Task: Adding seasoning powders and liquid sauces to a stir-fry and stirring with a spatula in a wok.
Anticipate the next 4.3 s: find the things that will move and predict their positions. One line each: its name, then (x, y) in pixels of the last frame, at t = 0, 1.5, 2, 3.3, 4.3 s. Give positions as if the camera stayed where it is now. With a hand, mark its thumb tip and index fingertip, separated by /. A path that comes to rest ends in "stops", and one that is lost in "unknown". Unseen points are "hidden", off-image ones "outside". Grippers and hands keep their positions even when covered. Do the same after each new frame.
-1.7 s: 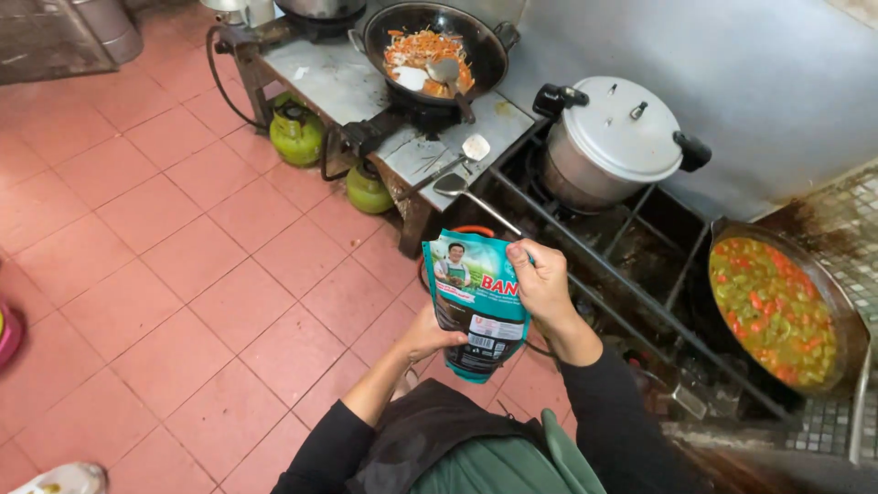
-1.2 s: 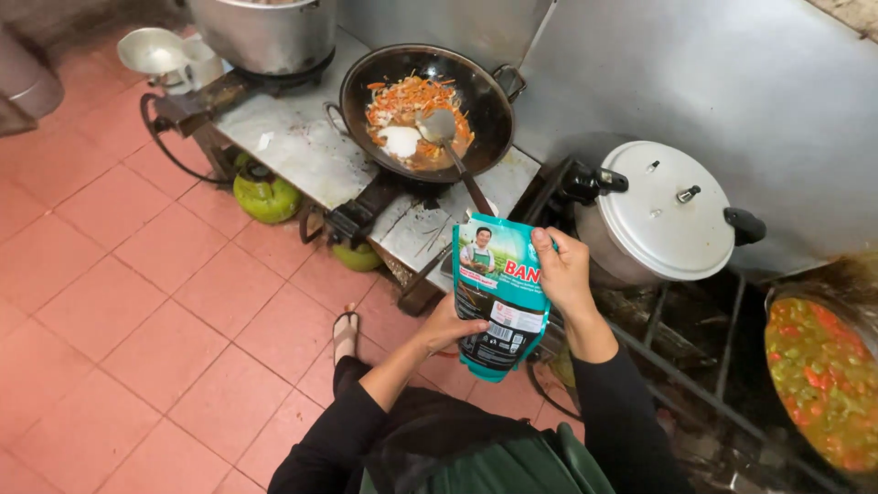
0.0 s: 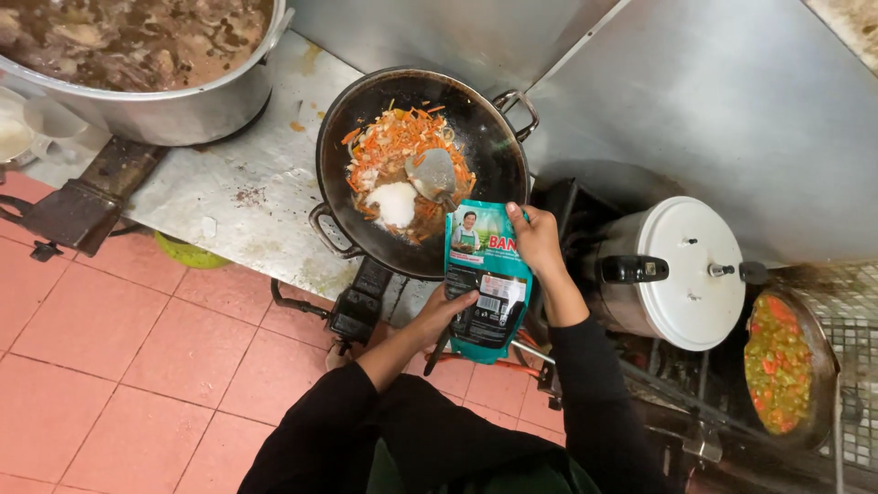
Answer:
teal sweet soy sauce pouch: (487, 281) (470, 217) (505, 263) (495, 283) (454, 288)
left hand: (482, 296)/(478, 284) (471, 239)/(467, 224) (502, 276)/(497, 280) (496, 293)/(491, 298) (427, 316)/(403, 278)
right hand: (509, 207)/(508, 232) (465, 189)/(484, 157) (506, 221)/(521, 208) (499, 231)/(508, 227) (478, 287)/(476, 297)

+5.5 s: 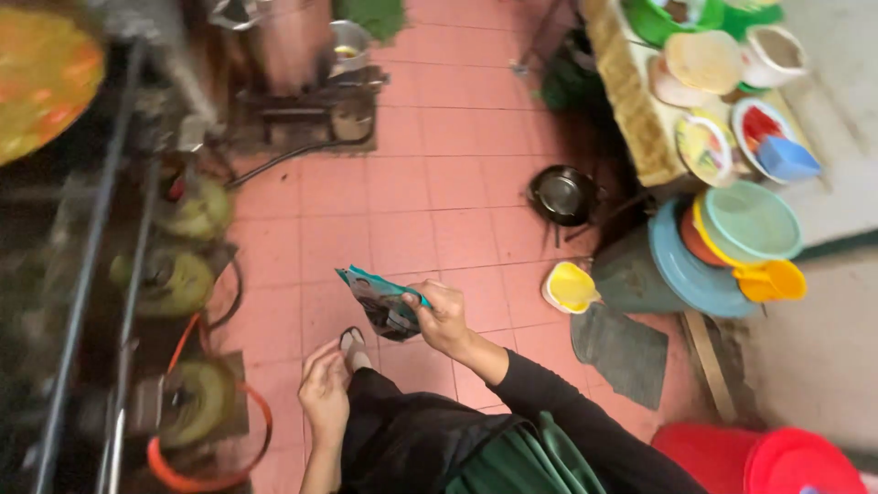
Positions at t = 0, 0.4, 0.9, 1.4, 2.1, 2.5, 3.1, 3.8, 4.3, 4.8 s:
teal sweet soy sauce pouch: (386, 302) (517, 121) (661, 57) (768, 61) (765, 44) (762, 54) hidden hidden hidden hidden
left hand: (339, 361)/(341, 356) (436, 162)/(439, 144) (647, 75)/(648, 76) (756, 80)/(755, 77) (677, 69)/(690, 57) (520, 131)/(521, 123) (386, 223)/(371, 216) (353, 461)/(341, 478) outside outside
right hand: (404, 297)/(402, 294) (526, 148)/(525, 149) (668, 79)/(663, 83) (766, 88)/(769, 88) (748, 69)/(773, 54) (569, 88)/(566, 79) (405, 209)/(398, 209) outside outside outside

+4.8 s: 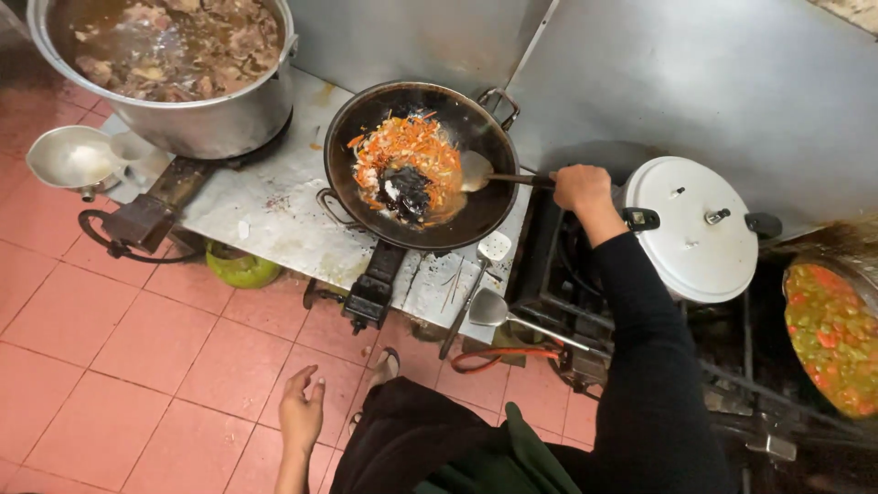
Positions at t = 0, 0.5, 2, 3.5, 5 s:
metal wok spatula with brown handle: (519, 178) (480, 155) (477, 216) (532, 167) (483, 188)
left hand: (322, 386)/(316, 369) (332, 321)/(330, 306) (226, 349)/(223, 345) (351, 303)/(345, 301) (318, 277)/(323, 272)
right hand: (557, 184)/(567, 188) (539, 168)/(532, 157) (518, 227)/(523, 226) (569, 191)/(560, 180) (501, 235)/(505, 223)

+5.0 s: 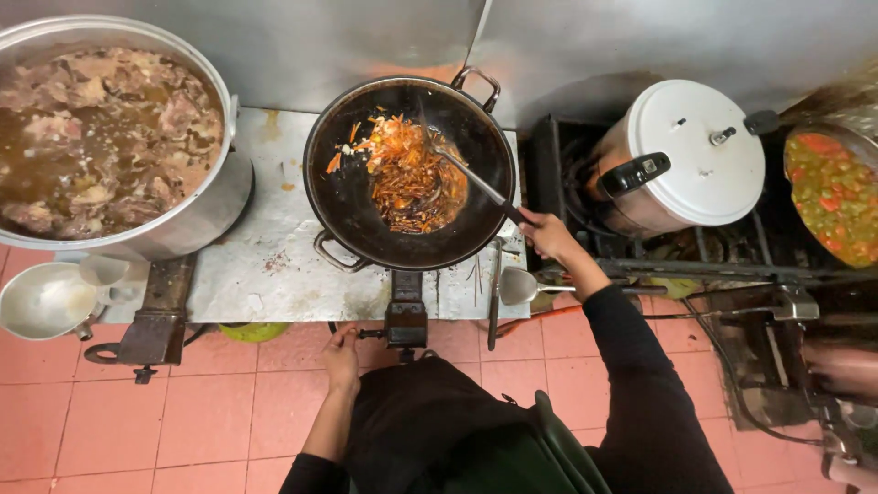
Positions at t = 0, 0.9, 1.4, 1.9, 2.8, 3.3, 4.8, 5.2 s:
metal wok spatula with brown handle: (483, 187) (464, 113) (517, 148) (446, 215) (463, 210) (480, 222) (416, 201) (420, 199)
left hand: (355, 331)/(356, 324) (361, 319)/(361, 311) (353, 323)/(353, 314) (338, 327)/(339, 319) (329, 331)/(330, 321) (333, 329)/(333, 320) (321, 336)/(321, 326) (325, 331)/(325, 322)
right hand: (518, 229)/(516, 214) (512, 114)/(498, 109) (546, 140)/(547, 142) (477, 241)/(471, 221) (511, 249)/(497, 226) (519, 250)/(512, 231) (485, 217)/(456, 207) (485, 217)/(458, 207)

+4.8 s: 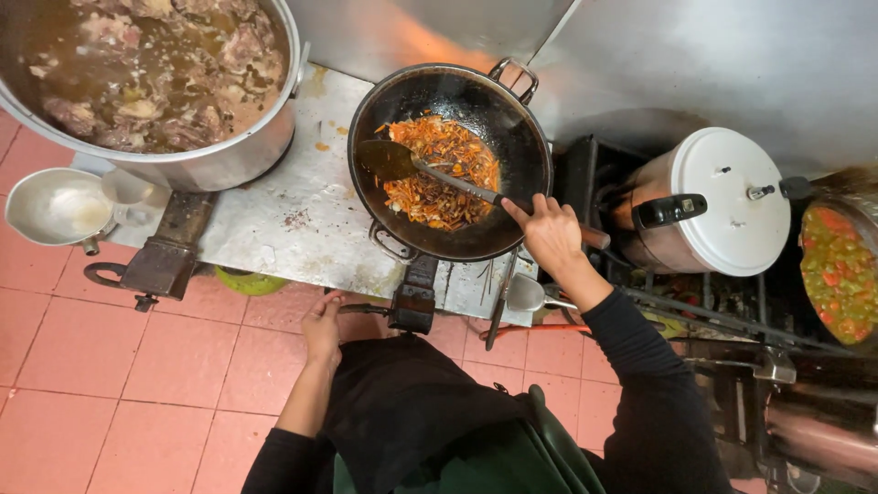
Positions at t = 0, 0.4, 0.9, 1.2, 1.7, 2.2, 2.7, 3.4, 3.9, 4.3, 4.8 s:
metal wok spatula with brown handle: (466, 187) (470, 186) (571, 164) (497, 135) (569, 176) (487, 200) (529, 187) (474, 210) (524, 211) (553, 200) (524, 150)
left hand: (337, 299)/(339, 290) (341, 295)/(343, 286) (335, 302)/(337, 293) (330, 308)/(335, 301) (331, 302)/(336, 295) (329, 302)/(335, 295) (355, 284)/(355, 276) (398, 280)/(400, 272) (394, 277)/(396, 270) (393, 280)/(395, 273) (379, 282)/(383, 275)
right hand: (530, 217)/(504, 201) (530, 217)/(506, 202) (608, 185)/(595, 173) (546, 170)/(531, 145) (594, 184)/(602, 191) (514, 237)/(512, 219) (564, 222)/(551, 206) (496, 246)/(497, 229) (567, 252)/(555, 231) (581, 218)/(581, 212) (545, 164)/(547, 170)

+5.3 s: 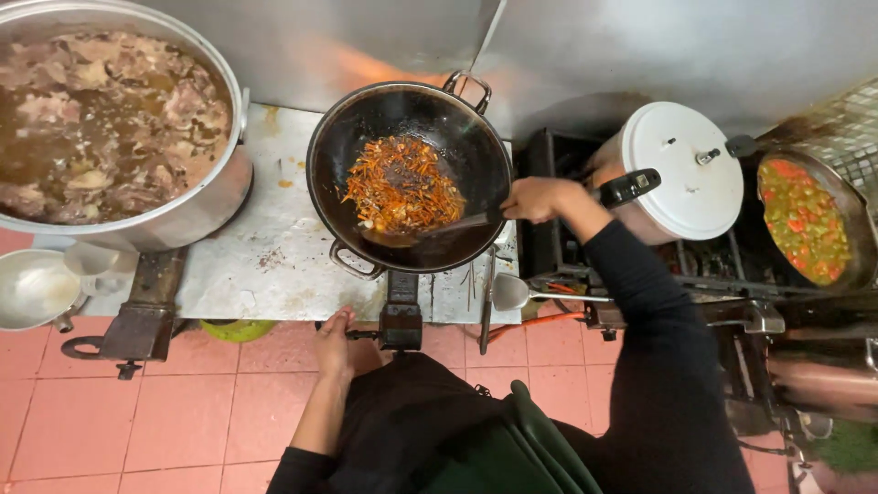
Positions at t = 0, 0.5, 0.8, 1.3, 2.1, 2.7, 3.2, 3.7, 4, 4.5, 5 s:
metal wok spatula with brown handle: (466, 224) (479, 202) (499, 224) (491, 195) (449, 218) (472, 221) (474, 153) (526, 187) (465, 207) (455, 224) (482, 224)
left hand: (346, 313)/(347, 305) (346, 313)/(348, 305) (345, 315)/(348, 306) (349, 317)/(351, 309) (343, 314)/(345, 307) (347, 313)/(349, 305) (344, 326)/(352, 320) (346, 312)/(349, 307) (335, 320)/(339, 314) (330, 314)/(334, 307) (323, 317)/(328, 309)
right hand: (506, 212)/(508, 211) (526, 229)/(528, 222) (545, 211)/(537, 203) (521, 193)/(518, 184) (478, 257)/(474, 236) (516, 243)/(500, 232) (513, 166)/(503, 160) (547, 180)/(549, 191) (492, 227)/(495, 219) (493, 270)/(484, 247) (510, 267)/(506, 253)

